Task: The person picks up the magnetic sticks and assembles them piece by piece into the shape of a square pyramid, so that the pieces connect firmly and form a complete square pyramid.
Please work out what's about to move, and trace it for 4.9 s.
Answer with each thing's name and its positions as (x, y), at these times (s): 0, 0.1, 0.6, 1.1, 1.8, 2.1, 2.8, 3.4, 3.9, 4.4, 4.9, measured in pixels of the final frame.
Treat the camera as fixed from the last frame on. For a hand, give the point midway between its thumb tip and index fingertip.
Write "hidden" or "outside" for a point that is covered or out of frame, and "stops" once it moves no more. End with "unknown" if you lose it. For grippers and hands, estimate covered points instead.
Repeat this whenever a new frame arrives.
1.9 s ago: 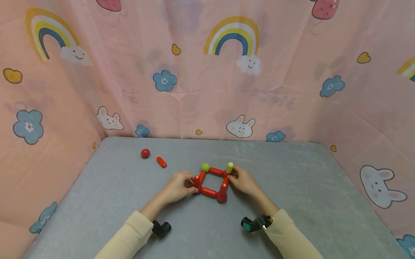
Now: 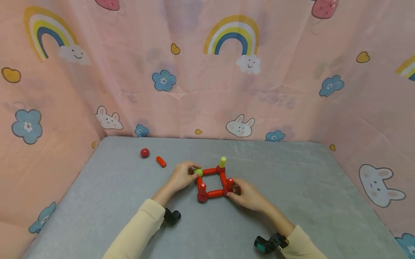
red magnetic stick: (161, 161) (161, 161) (161, 161) (161, 161) (161, 161) (160, 161) (160, 161) (161, 164) (162, 166) (171, 165) (184, 168)
left hand: (206, 170) (206, 170) (205, 175) (205, 181) (195, 170) (183, 160) (172, 158) (172, 163) (172, 166) (181, 165) (193, 169)
right hand: (232, 188) (231, 188) (233, 186) (236, 179) stops

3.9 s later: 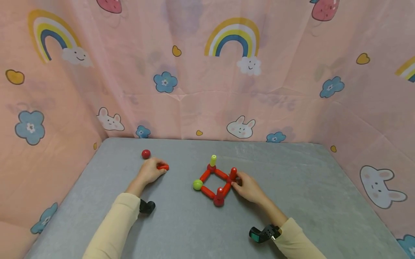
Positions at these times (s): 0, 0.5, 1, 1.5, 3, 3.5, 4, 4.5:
red magnetic stick: (163, 167) (172, 165) (185, 169) (195, 173) (199, 180) (202, 184) stops
left hand: (173, 167) (182, 166) (194, 170) (203, 173) (206, 183) (209, 187) stops
right hand: (237, 179) (236, 178) (237, 178) (237, 178) (237, 175) (235, 170) (234, 168) (238, 170)

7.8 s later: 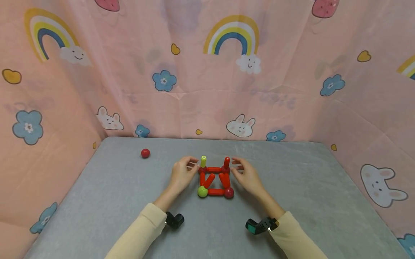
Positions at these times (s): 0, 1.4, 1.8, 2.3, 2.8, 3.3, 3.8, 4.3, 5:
left hand: (205, 163) (217, 165) (218, 168) (218, 168) (218, 169) (218, 168) (218, 168) (218, 168) (196, 159)
right hand: (237, 163) (229, 165) (227, 168) (227, 169) (227, 169) (231, 166) (234, 170) stops

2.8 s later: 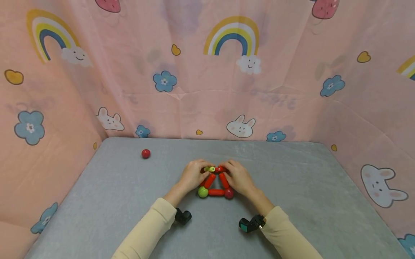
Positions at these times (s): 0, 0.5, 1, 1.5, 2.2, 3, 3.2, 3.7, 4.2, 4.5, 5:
red magnetic ball: (146, 154) (146, 154) (146, 154) (146, 154) (146, 154) (146, 154) (146, 154) (147, 153) (148, 156) (159, 156) (178, 158)
left hand: (219, 169) (219, 169) (219, 169) (218, 168) (196, 160) (162, 147) (158, 148) (157, 150) (158, 153) (169, 154) (187, 158)

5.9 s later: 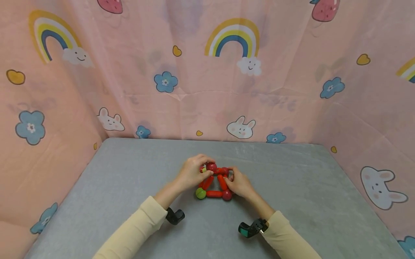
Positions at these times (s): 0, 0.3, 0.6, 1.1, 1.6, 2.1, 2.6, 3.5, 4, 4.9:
right hand: (231, 173) (231, 173) (231, 173) (231, 173) (231, 173) (232, 171) (228, 179) (223, 182) (225, 171) (224, 170)

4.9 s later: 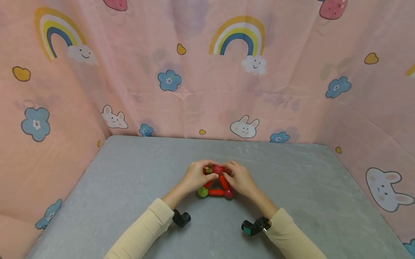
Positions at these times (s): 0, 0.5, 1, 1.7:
red magnetic stick: (209, 183) (210, 182) (211, 181) (211, 175)
left hand: (224, 170) (216, 175) (209, 185) (210, 180)
right hand: (227, 170) (233, 174) (235, 185) (235, 180)

